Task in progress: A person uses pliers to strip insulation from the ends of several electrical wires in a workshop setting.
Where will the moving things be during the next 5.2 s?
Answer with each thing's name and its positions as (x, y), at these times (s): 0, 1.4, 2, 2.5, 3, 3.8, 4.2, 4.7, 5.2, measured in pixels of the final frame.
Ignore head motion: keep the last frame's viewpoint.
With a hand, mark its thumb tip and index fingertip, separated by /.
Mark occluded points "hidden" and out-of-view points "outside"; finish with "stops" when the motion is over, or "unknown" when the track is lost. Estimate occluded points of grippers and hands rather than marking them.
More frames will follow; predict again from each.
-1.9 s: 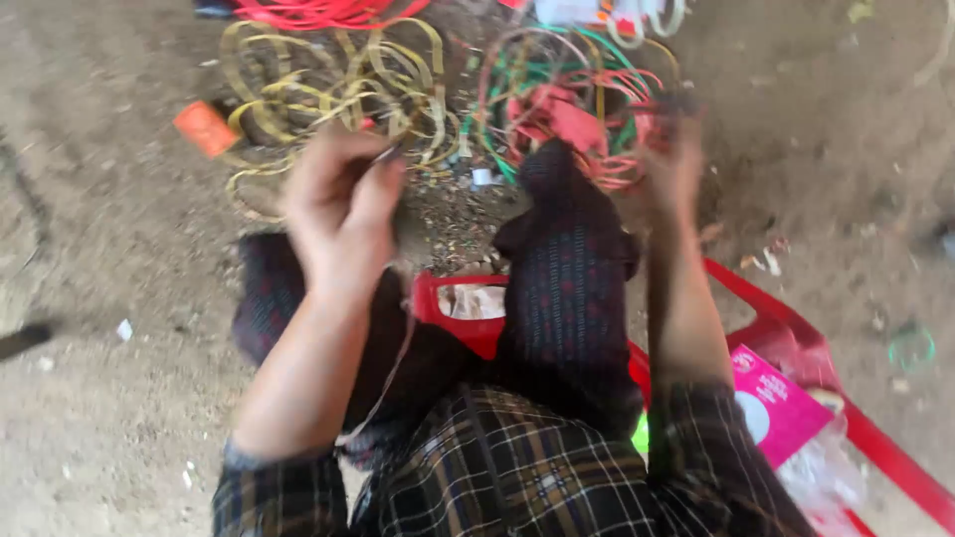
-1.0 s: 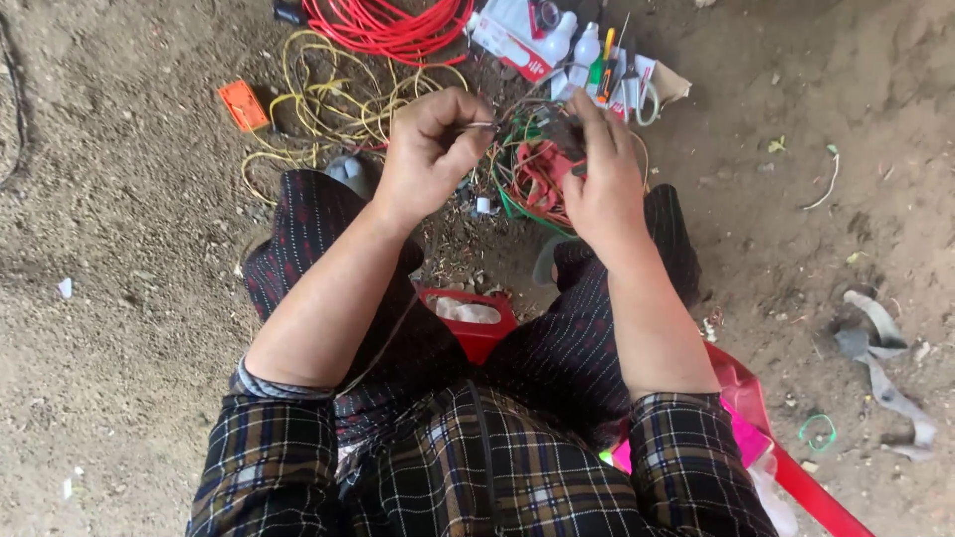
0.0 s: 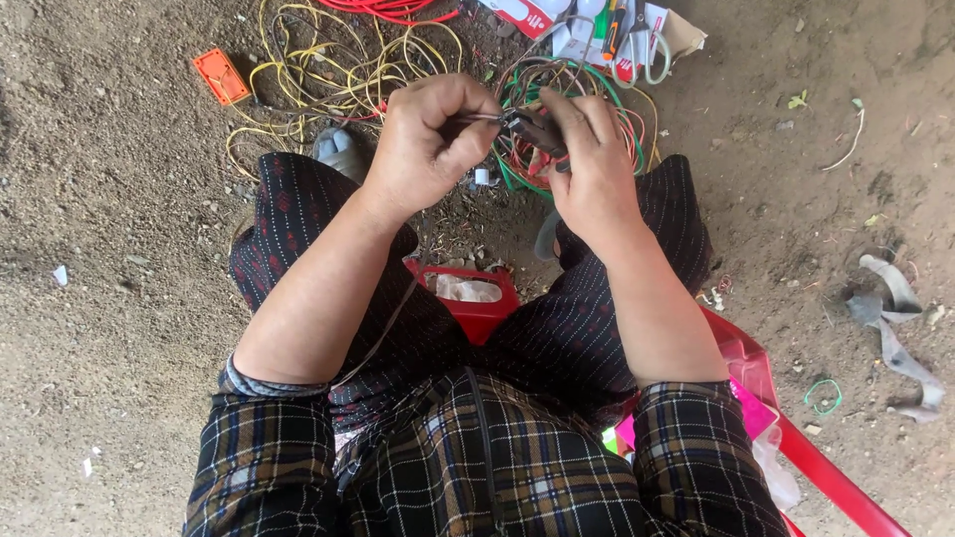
pliers with red and black handles: (545, 134) (559, 136) (565, 146) (566, 154) (574, 162) (572, 162) (570, 157) (550, 168) (548, 171)
thin pale pink twin wire: (421, 265) (436, 253) (427, 262) (423, 270) (425, 276) (434, 264) (442, 258) stops
left hand: (483, 124)/(490, 128) (486, 146)/(491, 138) (487, 161)/(495, 154) (488, 171)/(496, 159) (489, 186)/(493, 177) (516, 180)/(516, 158) (521, 157)/(513, 178) (516, 156)/(507, 172) (511, 154)/(504, 168)
right hand: (561, 160)/(545, 92) (566, 151)/(568, 100) (575, 151)/(576, 101) (589, 159)/(583, 118) (587, 153)/(589, 124) (570, 168)/(571, 110) (544, 178)/(555, 104) (531, 185)/(543, 113) (535, 179)/(537, 125)

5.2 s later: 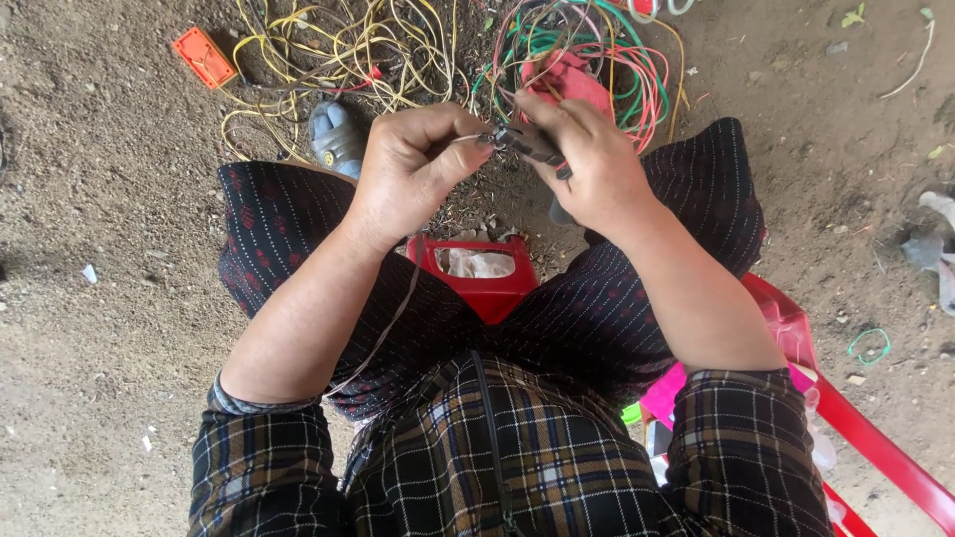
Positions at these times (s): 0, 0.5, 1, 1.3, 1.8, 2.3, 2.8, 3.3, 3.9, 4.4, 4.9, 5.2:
pliers with red and black handles: (542, 148) (558, 114) (576, 125) (578, 126) (581, 124) (875, 28) (645, 121) (547, 204) (522, 201) (519, 183) (564, 170) (566, 152)
thin pale pink twin wire: (418, 263) (418, 273) (420, 290) (419, 290) (414, 294) (385, 290) (441, 266) (442, 266) (446, 260) (457, 248) (437, 253) (437, 257)
left hand: (489, 141)/(482, 158) (481, 149)/(479, 150) (488, 164)/(490, 171) (487, 166)/(488, 174) (485, 169)/(487, 175) (397, 178)/(397, 183) (460, 140)/(447, 106) (517, 174)/(520, 118) (517, 171)/(511, 162) (494, 142)/(488, 155) (455, 163)/(470, 164) (478, 165)/(476, 151)
right hand: (529, 156)/(525, 96) (588, 65)/(564, 60) (585, 73)/(582, 65) (592, 71)/(585, 64) (590, 70)/(585, 64) (849, 5)/outside (619, 141)/(628, 106) (548, 231)/(521, 211) (524, 228)/(514, 207) (522, 203)/(520, 195) (560, 191)/(559, 191) (557, 171)/(554, 153)

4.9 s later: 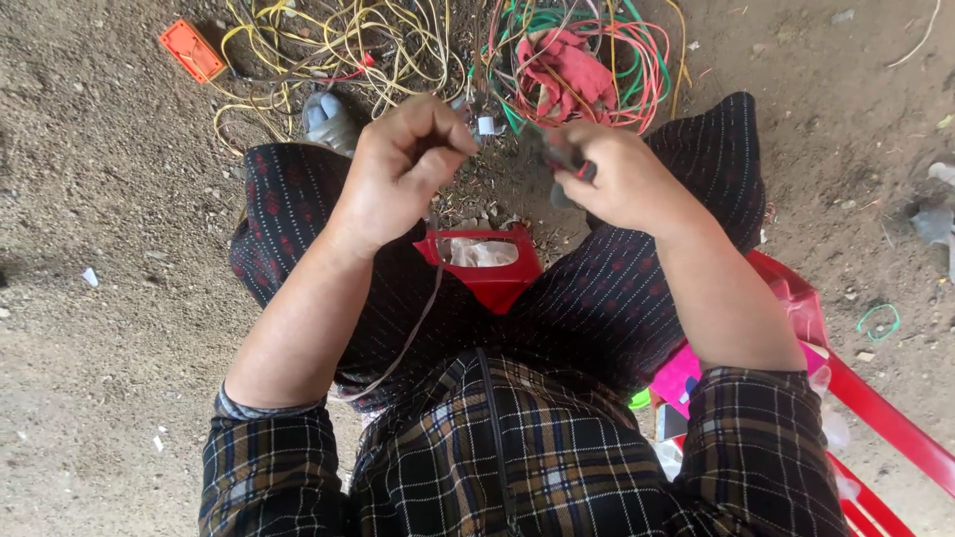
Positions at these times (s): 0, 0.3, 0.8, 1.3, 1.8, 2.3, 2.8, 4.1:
pliers with red and black handles: (564, 154) (565, 135) (546, 122) (540, 126) (538, 126) (541, 126) (522, 147) (540, 112)
thin pale pink twin wire: (436, 246) (435, 251) (434, 257) (437, 262) (438, 258) (448, 254) (461, 250) (457, 242)
left hand: (451, 151)/(466, 151) (475, 153)/(472, 137) (479, 133)/(483, 120) (476, 129)/(480, 129) (472, 126)/(475, 129) (469, 122)/(469, 140) (439, 94)/(440, 112) (474, 115)/(467, 122)
right hand: (560, 176)/(560, 176) (557, 156)/(554, 137) (548, 140)/(551, 92) (545, 145)/(546, 89) (548, 141)/(547, 89) (551, 129)/(552, 99) (534, 147)/(532, 115) (576, 100)/(550, 69)

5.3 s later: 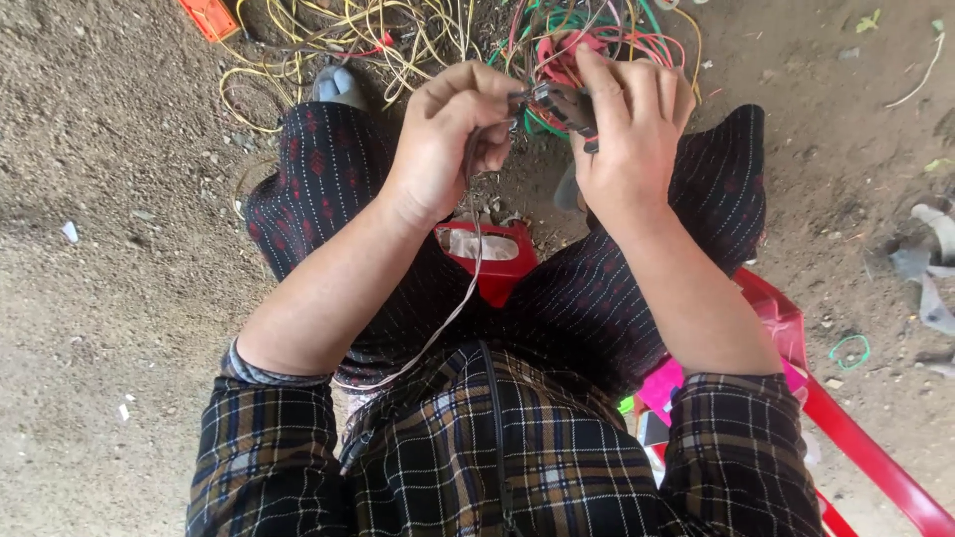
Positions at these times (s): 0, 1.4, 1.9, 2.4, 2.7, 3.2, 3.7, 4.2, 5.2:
pliers with red and black handles: (575, 112) (575, 113) (565, 130) (575, 121) (577, 120) (584, 110) (580, 109) (584, 110) (593, 126)
thin pale pink twin wire: (477, 231) (462, 240) (461, 241) (460, 238) (466, 234) (468, 234) (474, 234) (478, 238) (495, 234)
left hand: (500, 108)/(509, 100) (505, 99)/(507, 114) (504, 98)/(492, 121) (495, 93)/(480, 114) (496, 89)/(500, 97) (504, 95)/(510, 97) (512, 102)/(518, 99) (521, 111)/(534, 101) (536, 111)/(530, 116)
right hand: (590, 120)/(583, 54) (595, 109)/(583, 61) (601, 129)/(571, 76) (589, 113)/(580, 66) (599, 111)/(580, 70) (628, 122)/(603, 41) (620, 85)/(605, 38) (622, 91)/(605, 42) (631, 104)/(611, 63)

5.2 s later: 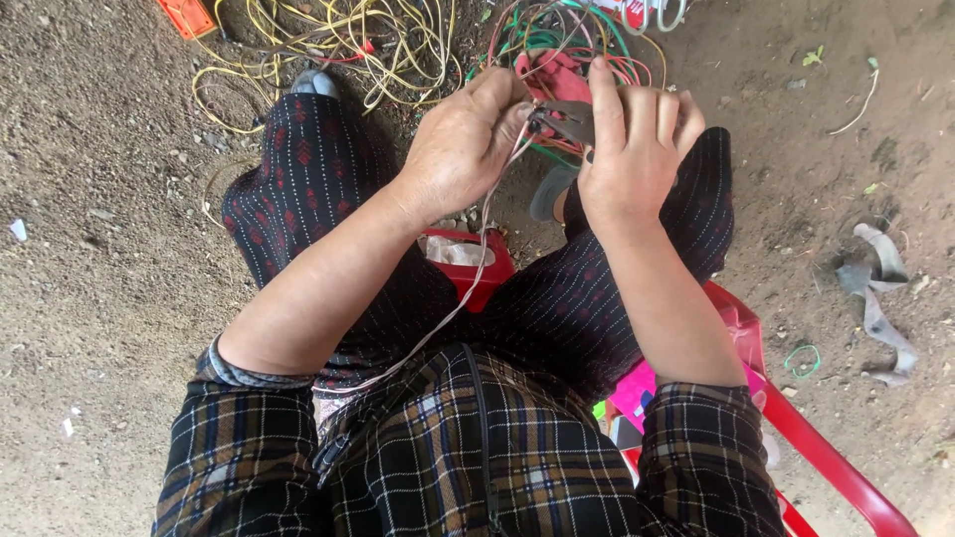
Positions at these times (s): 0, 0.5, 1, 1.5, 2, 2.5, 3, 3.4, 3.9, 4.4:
pliers with red and black handles: (579, 124) (563, 124) (557, 129) (561, 149) (564, 126) (557, 123) (558, 124) (557, 117) (556, 108) (559, 105)
thin pale pink twin wire: (483, 227) (469, 233) (465, 234) (462, 218) (469, 219) (466, 222) (466, 222) (471, 222) (470, 229) (472, 235)
left hand: (526, 106)/(519, 111) (513, 95)/(499, 84) (512, 85)/(490, 89) (492, 59)/(479, 86) (500, 67)/(492, 94) (497, 66)/(491, 94) (498, 66)/(492, 90) (505, 67)/(499, 90) stops
right hand: (615, 104)/(597, 63) (597, 141)/(576, 77) (590, 143)/(571, 86) (587, 164)/(573, 98) (596, 121)/(598, 61) (595, 130)/(578, 63) (598, 136)/(579, 57) (583, 99)/(577, 51) (584, 89)/(580, 45) (592, 84)/(583, 43)

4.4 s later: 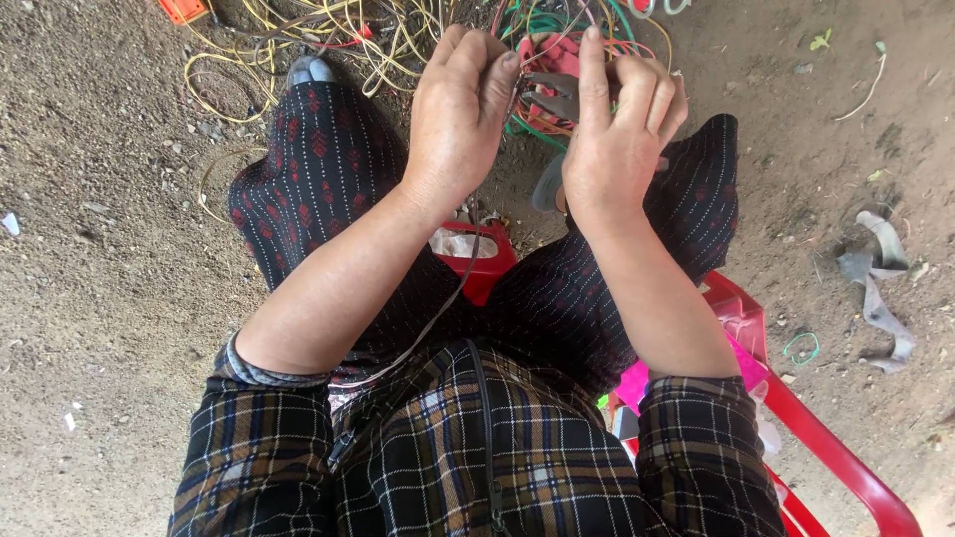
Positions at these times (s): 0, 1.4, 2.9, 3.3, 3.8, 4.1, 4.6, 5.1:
pliers with red and black handles: (567, 98) (540, 88) (533, 214) (544, 208) (544, 224) (552, 223) (548, 222) (533, 240)
thin pale pink twin wire: (477, 234) (465, 237) (485, 216) (494, 190) (500, 178) (504, 182) (504, 189) (482, 195)
left hand: (509, 54)/(503, 76) (493, 40)/(481, 62) (526, 79)/(549, 77) (534, 87)/(554, 85) (541, 106)/(558, 108) (548, 101)/(552, 120) (551, 99)/(534, 121) (518, 63)/(514, 78)
right hand: (601, 76)/(594, 35) (591, 78)/(560, 41) (528, 245)/(486, 200) (542, 246)/(494, 201) (537, 240)/(488, 210) (543, 233)/(503, 207) (533, 229)/(513, 221) (516, 256)/(493, 232)

